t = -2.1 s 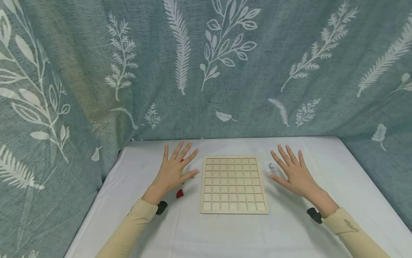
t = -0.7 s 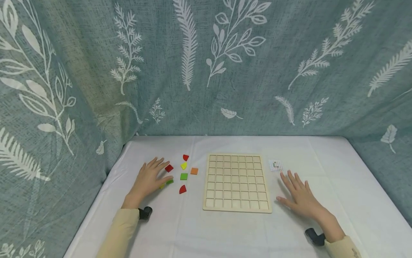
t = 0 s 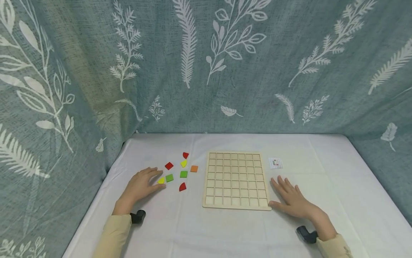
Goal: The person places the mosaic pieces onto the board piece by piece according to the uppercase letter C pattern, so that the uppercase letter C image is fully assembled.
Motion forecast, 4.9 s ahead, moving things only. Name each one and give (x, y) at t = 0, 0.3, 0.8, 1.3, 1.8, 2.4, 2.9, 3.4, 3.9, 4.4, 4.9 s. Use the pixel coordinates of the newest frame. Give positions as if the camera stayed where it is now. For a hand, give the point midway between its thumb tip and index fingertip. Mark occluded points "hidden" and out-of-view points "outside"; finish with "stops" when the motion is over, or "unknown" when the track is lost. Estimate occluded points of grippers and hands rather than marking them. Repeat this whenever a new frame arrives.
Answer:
yellow quarter-circle tile: (162, 181) (162, 181) (162, 181) (162, 179) (162, 178) (171, 176) (182, 175) (192, 176) (201, 172) (210, 169) (215, 168)
left hand: (157, 177) (156, 178) (154, 180) (154, 180) (155, 178) (164, 175) (174, 175) (184, 174) (194, 171) (202, 168) (208, 167)

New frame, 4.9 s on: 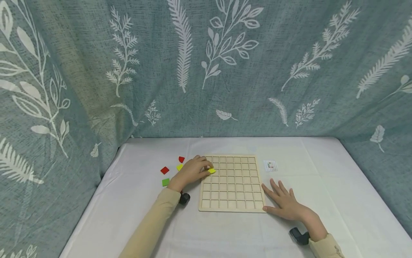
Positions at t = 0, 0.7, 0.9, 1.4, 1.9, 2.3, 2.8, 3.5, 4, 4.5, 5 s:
yellow quarter-circle tile: (212, 171) (217, 169) (218, 168) (219, 166) (220, 167) (219, 166) (220, 166) (219, 165) (223, 165) stops
left hand: (204, 170) (210, 168) (210, 166) (209, 164) (212, 167) (213, 167) (213, 166) (211, 164) (214, 164) stops

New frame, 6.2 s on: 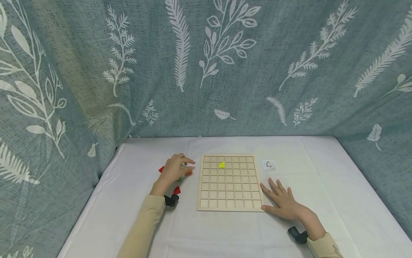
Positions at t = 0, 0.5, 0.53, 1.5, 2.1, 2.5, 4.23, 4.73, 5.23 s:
red square tile: (161, 169) (162, 169) (162, 169) (163, 170) (163, 169) (169, 167) (203, 166) (214, 167) (219, 166)
left hand: (187, 165) (171, 166) (170, 166) (156, 169) (155, 169) (160, 167) (195, 165) (204, 166) (210, 164)

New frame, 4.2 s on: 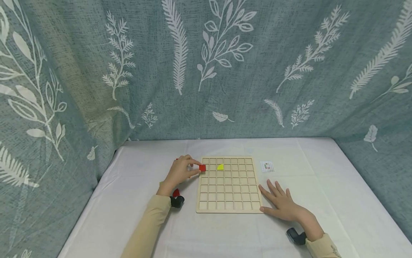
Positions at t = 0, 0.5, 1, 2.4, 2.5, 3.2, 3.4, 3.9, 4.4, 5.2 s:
red square tile: (202, 168) (212, 168) (217, 168) (227, 167) stops
left hand: (194, 167) (203, 168) (209, 166) (218, 166) (218, 166) (214, 164) (211, 164) (202, 165) (190, 167) (171, 171)

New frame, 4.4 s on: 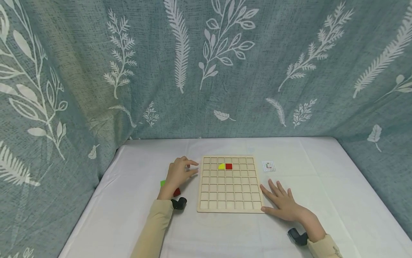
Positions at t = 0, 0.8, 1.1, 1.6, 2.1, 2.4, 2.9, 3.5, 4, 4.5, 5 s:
yellow quarter-circle tile: (178, 169) (178, 169) (178, 169) (178, 169) (178, 169) (178, 169) (183, 168) (197, 167) (208, 168) (217, 169) (224, 168)
left hand: (191, 167) (172, 170) (166, 171) (168, 169) (170, 170) (170, 170) (176, 170) (189, 168) (200, 169) (208, 170) (215, 169)

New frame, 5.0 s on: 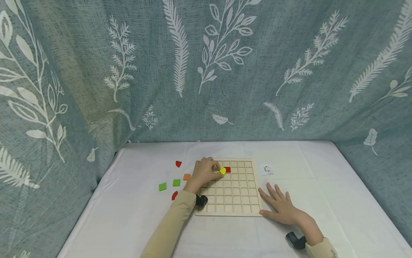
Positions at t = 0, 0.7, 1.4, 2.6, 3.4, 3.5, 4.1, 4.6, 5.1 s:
yellow quarter-circle tile: (223, 171) (228, 171) (229, 172) (234, 170) stops
left hand: (213, 172) (218, 172) (220, 169) (225, 169) (223, 168) (222, 168) (213, 168) (201, 166) (190, 170)

